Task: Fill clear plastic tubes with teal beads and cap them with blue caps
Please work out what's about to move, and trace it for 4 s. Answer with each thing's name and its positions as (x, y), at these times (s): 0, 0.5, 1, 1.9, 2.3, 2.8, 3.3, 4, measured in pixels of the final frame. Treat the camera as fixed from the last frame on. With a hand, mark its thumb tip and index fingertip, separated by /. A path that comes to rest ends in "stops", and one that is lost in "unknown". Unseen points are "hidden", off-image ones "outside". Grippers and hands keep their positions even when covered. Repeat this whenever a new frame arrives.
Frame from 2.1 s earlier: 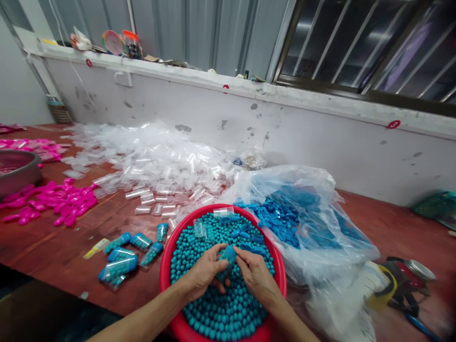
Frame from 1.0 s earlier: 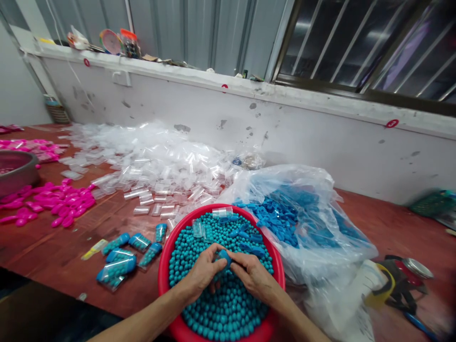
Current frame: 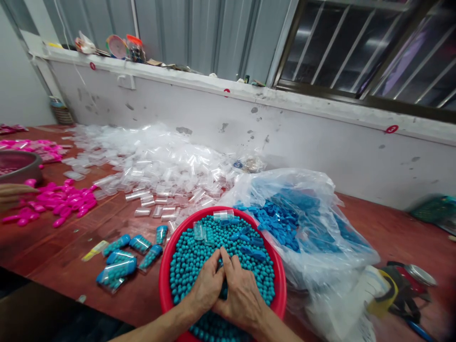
clear plastic tube: (223, 284) (178, 286) (130, 289) stops
blue cap: (196, 268) (160, 284) (116, 304) stops
clear plastic tube: (199, 231) (199, 231) (207, 251) (223, 255) (231, 257) (220, 262) (218, 267) (214, 266)
blue cap: hidden hidden hidden (251, 244) (250, 246) (246, 255) (241, 258) (230, 246)
left hand: (231, 263)/(233, 261) (152, 241)/(155, 230) (209, 257)/(208, 253) (249, 253)/(249, 252) (242, 250)/(236, 250) (226, 250)/(221, 252) (225, 259)/(225, 255) (226, 263)/(224, 257)
right hand: (211, 296)/(220, 247) (221, 259)/(218, 251) (213, 257)/(207, 252) (257, 249)/(250, 236) (256, 249)/(251, 238) (253, 253)/(243, 248) (244, 259)/(244, 261) (234, 251)/(229, 245)

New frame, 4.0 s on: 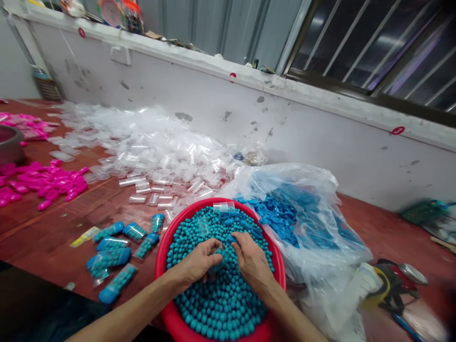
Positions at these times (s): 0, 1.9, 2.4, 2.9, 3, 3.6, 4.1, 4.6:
clear plastic tube: (214, 260) hidden hidden (226, 279) (226, 275) hidden hidden hidden
blue cap: (231, 240) hidden hidden (231, 258) (231, 257) hidden hidden hidden
clear plastic tube: (203, 225) (203, 225) (203, 225) (203, 225) (203, 225) (206, 243) (208, 260) hidden

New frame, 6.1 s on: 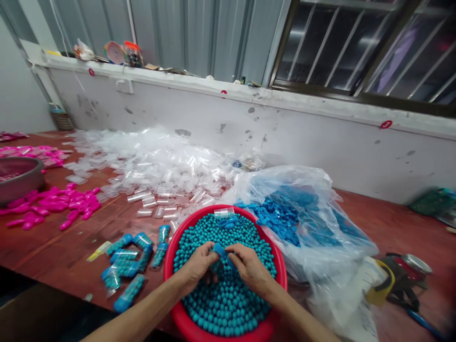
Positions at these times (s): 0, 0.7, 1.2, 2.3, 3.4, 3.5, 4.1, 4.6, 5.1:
clear plastic tube: (216, 263) (219, 266) (219, 264) (220, 269) (203, 259) (183, 254) (148, 259) stops
blue cap: (219, 251) (225, 255) (225, 251) (226, 259) (209, 251) (189, 246) (166, 249) (150, 251) (150, 251)
clear plastic tube: (224, 213) (224, 213) (224, 213) (224, 213) (224, 213) (224, 213) (224, 213) (224, 213) (223, 231)
left hand: (224, 252)/(221, 256) (227, 257)/(225, 256) (226, 259)/(225, 244) (227, 266)/(230, 253) (209, 256)/(211, 249) (189, 248)/(191, 237) (208, 221)/(208, 212) (209, 228)/(215, 220) (215, 237)/(219, 222)
right hand: (230, 257)/(221, 253) (233, 257)/(226, 257) (233, 254)/(234, 268) (235, 257)/(233, 244) (211, 278)/(212, 246) (218, 246)/(215, 233) (234, 244)/(227, 241) (225, 224)/(223, 225) (239, 244)/(234, 236)

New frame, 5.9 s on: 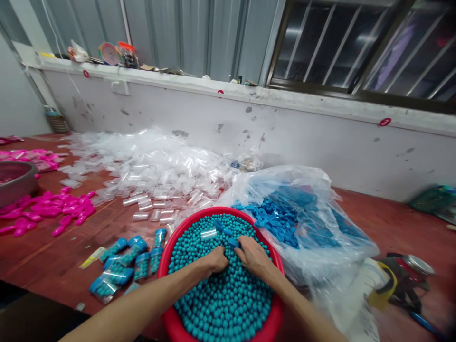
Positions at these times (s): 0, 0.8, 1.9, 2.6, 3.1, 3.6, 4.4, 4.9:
clear plastic tube: hidden (219, 255) (220, 264) (222, 268) (166, 258) hidden hidden hidden
blue cap: (234, 243) (235, 251) (225, 254) (224, 254) (173, 250) hidden hidden hidden
clear plastic tube: (208, 234) (208, 234) (208, 234) (208, 234) (208, 234) (208, 234) (217, 243) (224, 251)
left hand: (234, 264)/(232, 261) (227, 255)/(225, 248) (228, 256)/(228, 249) (230, 258)/(230, 253) (172, 252)/(176, 241) unknown
right hand: (238, 248)/(238, 247) (244, 255)/(235, 251) (237, 257)/(230, 240) (216, 284)/(223, 250) (223, 266)/(223, 246) (225, 229)/(224, 223) (239, 241)/(234, 242) (243, 238)/(235, 229)

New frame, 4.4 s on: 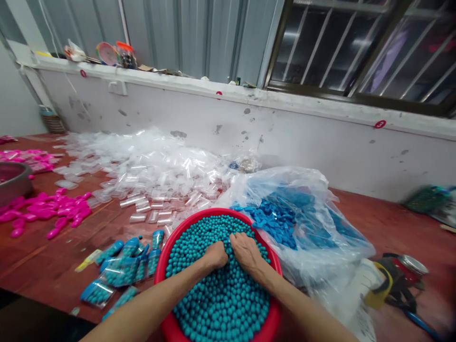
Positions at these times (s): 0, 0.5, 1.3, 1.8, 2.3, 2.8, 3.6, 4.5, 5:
clear plastic tube: (215, 246) (222, 253) (223, 256) (222, 259) (217, 265) (210, 260) (149, 245) hidden hidden
blue cap: hidden hidden (232, 241) (228, 245) (223, 254) (211, 249) (149, 236) hidden hidden
left hand: (226, 258)/(228, 257) (230, 248)/(229, 248) (234, 246)/(229, 250) (229, 246)/(229, 248) (224, 255)/(225, 248) (218, 252)/(218, 238) (155, 247)/(162, 234) (160, 222)/(157, 218) (162, 220)/(160, 216)
right hand: (238, 243)/(233, 244) (241, 240)/(234, 230) (240, 243)/(233, 247) (236, 245)/(228, 243) (232, 259)/(228, 265) (208, 284)/(213, 238) (208, 264)/(206, 234) (206, 272)/(202, 263) (208, 271)/(203, 264)

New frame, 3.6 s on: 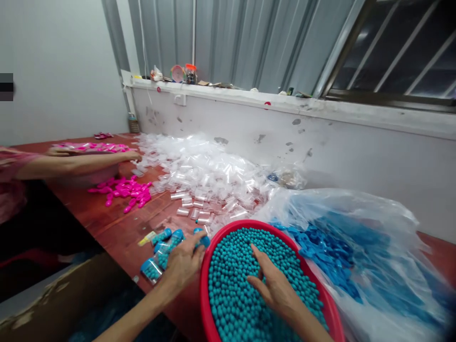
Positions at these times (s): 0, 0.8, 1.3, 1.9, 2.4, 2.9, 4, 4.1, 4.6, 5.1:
bead-filled tube with blue cap: hidden hidden hidden hidden hidden hidden (231, 279) (232, 274) (220, 263) (130, 269)
left hand: (203, 245)/(209, 234) (200, 220)/(198, 215) (202, 218)/(201, 214) (247, 255)/(255, 265) (188, 260)/(186, 242) unknown
right hand: (251, 280)/(250, 246) (245, 286)/(239, 274) (246, 286)/(240, 276) (249, 271)/(246, 257) (253, 273)/(250, 267) (253, 271)/(249, 266) (242, 276)/(238, 267) (243, 283)/(239, 266) (226, 267)/(228, 256) (184, 242)/(184, 248)

